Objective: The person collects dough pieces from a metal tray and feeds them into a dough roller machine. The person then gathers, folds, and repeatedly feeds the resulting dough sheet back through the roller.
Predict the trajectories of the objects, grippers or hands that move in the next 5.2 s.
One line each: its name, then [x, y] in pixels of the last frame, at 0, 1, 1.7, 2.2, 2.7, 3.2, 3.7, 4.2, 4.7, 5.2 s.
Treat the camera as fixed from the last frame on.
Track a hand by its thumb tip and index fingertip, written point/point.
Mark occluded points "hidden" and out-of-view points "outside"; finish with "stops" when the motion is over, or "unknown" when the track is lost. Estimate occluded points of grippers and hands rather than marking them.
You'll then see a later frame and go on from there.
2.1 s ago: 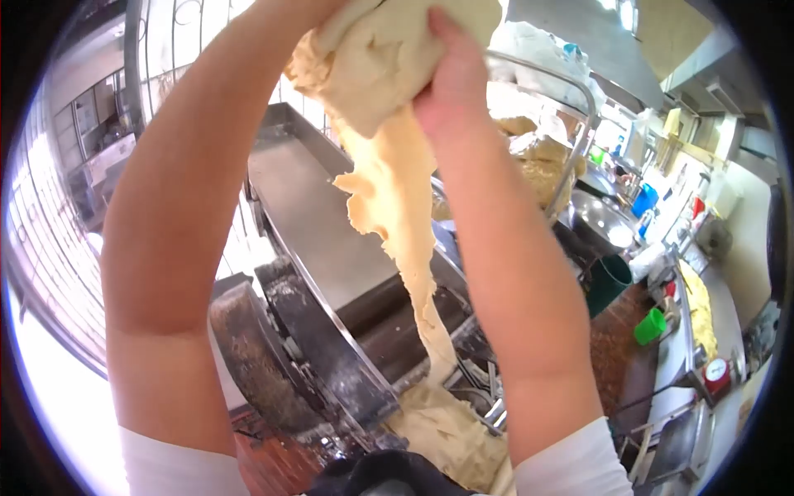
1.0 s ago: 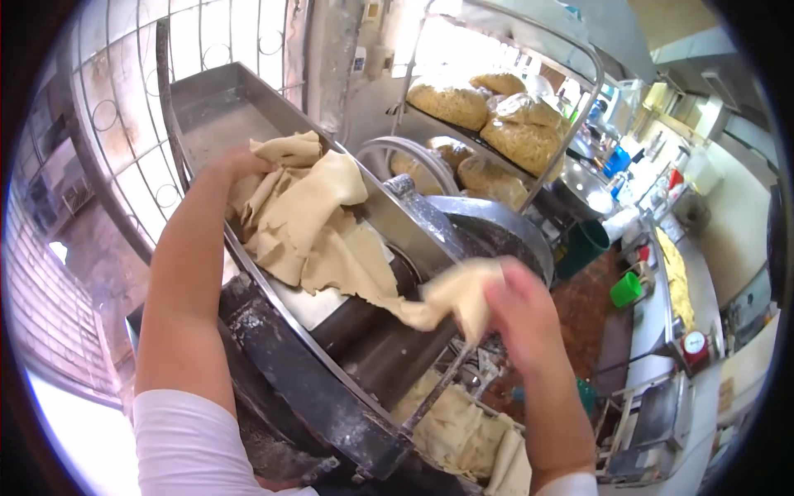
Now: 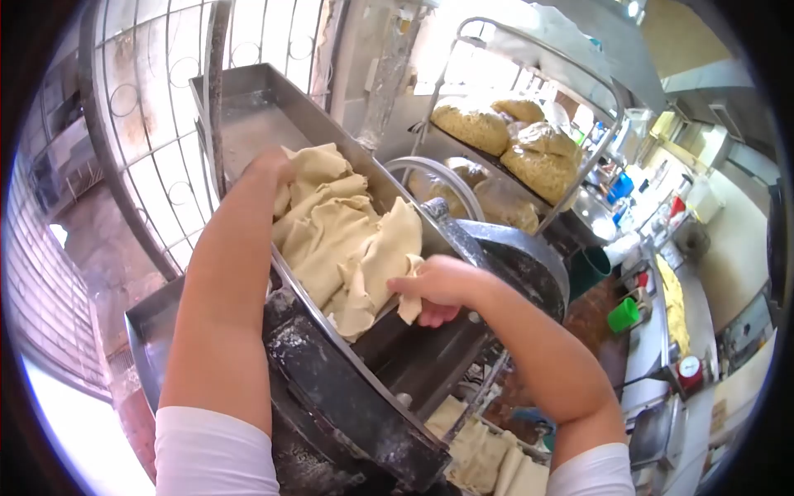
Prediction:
pale dough sheet: [341, 242] [357, 280] [340, 284] [349, 286] [395, 303] [461, 414] [480, 432] [512, 448] [536, 458] [534, 460]
left hand: [291, 182]/[280, 173] [316, 219]/[302, 204] [348, 218]/[327, 214] [348, 226]/[330, 225] [381, 267]/[379, 245] [387, 287]/[388, 261] [375, 293]/[365, 270] outside [397, 405]/[386, 403] [397, 391]/[386, 387]
right hand: [393, 284]/[406, 294] [585, 342]/[582, 345] [427, 354]/[402, 352] [406, 357]/[388, 356] [452, 394]/[441, 392] [483, 425]/[474, 420] [514, 448]/[506, 442] [570, 464]/[562, 454] [620, 480]/[616, 464] [641, 485]/[641, 470]

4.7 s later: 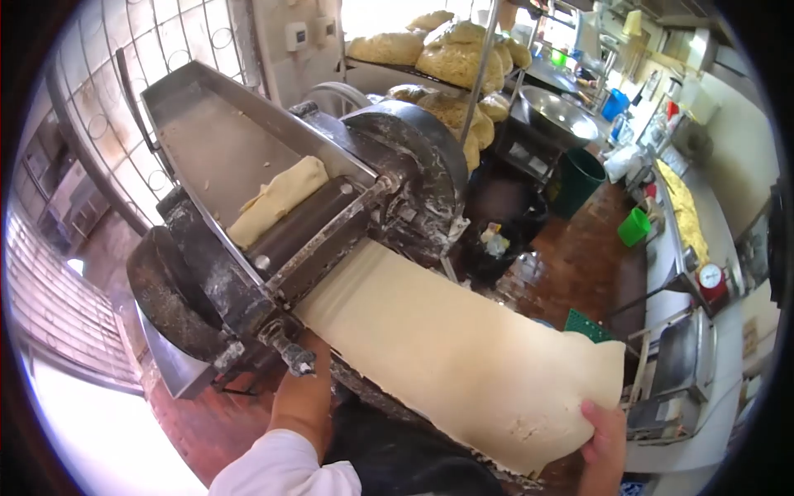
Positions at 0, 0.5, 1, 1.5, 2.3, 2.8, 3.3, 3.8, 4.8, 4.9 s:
pale dough sheet: [457, 357] [472, 366] [450, 364] [484, 374] [524, 407] [503, 415] [506, 407] stops
bunch of ragged dough pieces: hidden hidden hidden hidden [415, 350] [415, 350] [403, 342] [398, 327] [413, 347] [413, 346]
left hand: [336, 312]/[330, 312] [331, 295]/[325, 295] [403, 316]/[395, 300] [489, 381]/[497, 355] [440, 400]/[434, 353] [416, 368]/[404, 337] [390, 351]/[389, 336] [367, 347]/[366, 333] [376, 349]/[371, 335] [375, 350]/[370, 335]
right hand: [587, 405]/[586, 379] [631, 419]/[635, 394] [582, 403]/[584, 389] [529, 386]/[526, 378] [567, 407]/[553, 398] [545, 412]/[559, 406] [424, 351]/[424, 356] [391, 329]/[398, 336] [431, 375]/[435, 385] [431, 375]/[436, 383]

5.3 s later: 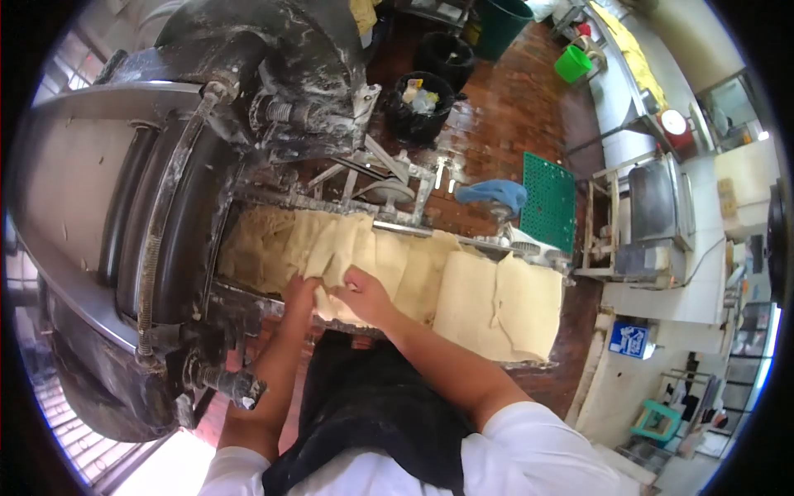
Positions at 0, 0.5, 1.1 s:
bunch of ragged dough pieces: [347, 263] [337, 262] [331, 261]
left hand: [316, 280]/[314, 267] [329, 263]/[313, 260] [339, 278]/[329, 270]
right hand: [339, 288]/[345, 288] [350, 244]/[354, 257] [346, 258]/[347, 252]

